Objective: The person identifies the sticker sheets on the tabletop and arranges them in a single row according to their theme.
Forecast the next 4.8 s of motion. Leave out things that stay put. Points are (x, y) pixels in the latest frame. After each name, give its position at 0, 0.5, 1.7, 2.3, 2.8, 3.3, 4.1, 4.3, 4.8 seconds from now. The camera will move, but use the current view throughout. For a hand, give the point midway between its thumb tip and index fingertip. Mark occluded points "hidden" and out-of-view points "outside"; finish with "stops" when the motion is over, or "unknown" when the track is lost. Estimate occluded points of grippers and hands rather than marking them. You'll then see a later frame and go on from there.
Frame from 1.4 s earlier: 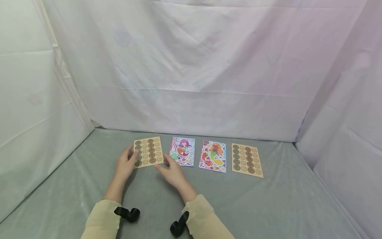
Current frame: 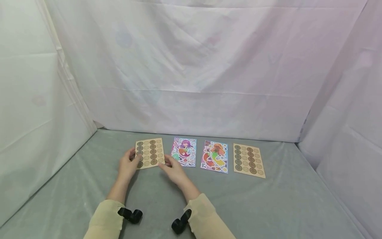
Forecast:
tan sheet of round stickers: (150, 153) (150, 153) (152, 154) (152, 156) (148, 161) (146, 166) (141, 176) (140, 180) (137, 189)
left hand: (135, 152) (135, 152) (136, 154) (135, 156) (131, 160) (128, 164) (124, 172) (123, 173) (122, 178)
right hand: (161, 160) (162, 161) (167, 163) (167, 163) (163, 167) (161, 172) (157, 181) (155, 183) (152, 189)

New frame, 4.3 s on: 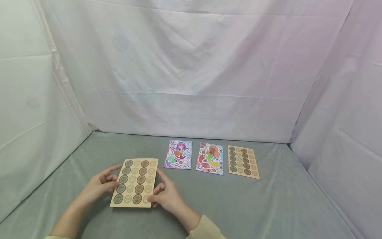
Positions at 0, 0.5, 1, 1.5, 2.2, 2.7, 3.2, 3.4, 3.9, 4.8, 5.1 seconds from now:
tan sheet of round stickers: (135, 182) (133, 191) (132, 193) (131, 195) stops
left hand: (118, 176) (117, 181) (117, 184) (117, 186) (120, 187) (121, 190) (121, 192) (121, 192) (121, 191) (120, 187) (122, 179)
right hand: (151, 185) (147, 191) (148, 195) (146, 199) (146, 199) (145, 200) (146, 201) (146, 201) (145, 202) (147, 203) (150, 201)

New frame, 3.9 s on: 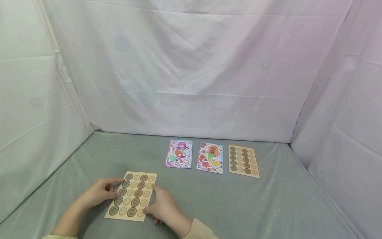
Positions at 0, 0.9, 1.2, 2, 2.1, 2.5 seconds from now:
left hand: (122, 190) (121, 185) (123, 177) (137, 164) (139, 162) (148, 156)
right hand: (146, 200) (148, 202) (151, 199) (167, 187) (170, 185) (181, 177)

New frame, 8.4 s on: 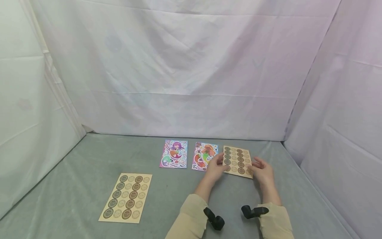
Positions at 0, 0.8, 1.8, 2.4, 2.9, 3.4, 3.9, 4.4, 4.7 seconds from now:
tan sheet of round stickers: (238, 161) (237, 161) (235, 159) (234, 157) (233, 156) (234, 154) (229, 154) (225, 154) (219, 156)
left hand: (228, 161) (226, 159) (221, 155) (219, 153) (218, 151) (218, 149) (215, 148) (209, 148) (203, 150)
right hand: (254, 163) (255, 163) (254, 158) (252, 156) (252, 153) (251, 151) (248, 151) (243, 151) (237, 152)

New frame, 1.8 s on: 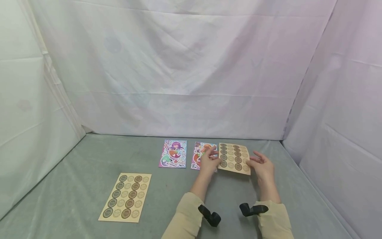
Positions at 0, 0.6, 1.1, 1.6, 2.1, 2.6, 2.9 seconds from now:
tan sheet of round stickers: (234, 159) (232, 156) (231, 155) (232, 153) (228, 153) (223, 154) (217, 155)
left hand: (220, 154) (218, 153) (217, 150) (217, 149) (214, 147) (208, 148) (202, 149)
right hand: (253, 157) (251, 155) (251, 152) (250, 151) (246, 150) (241, 150) (235, 151)

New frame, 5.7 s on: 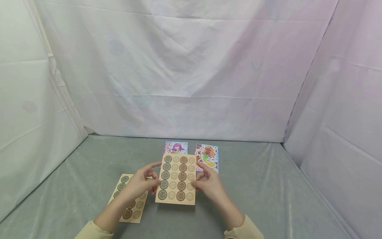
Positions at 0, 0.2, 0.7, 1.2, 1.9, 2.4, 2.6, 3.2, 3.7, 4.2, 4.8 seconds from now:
tan sheet of round stickers: (177, 178) (174, 181) (170, 186) (167, 189) (166, 194) (165, 197) stops
left hand: (161, 173) (158, 176) (154, 181) (152, 184) (152, 189) (151, 192) stops
right hand: (195, 174) (191, 176) (187, 180) (184, 184) (182, 189) (182, 191) (181, 192) (181, 194) stops

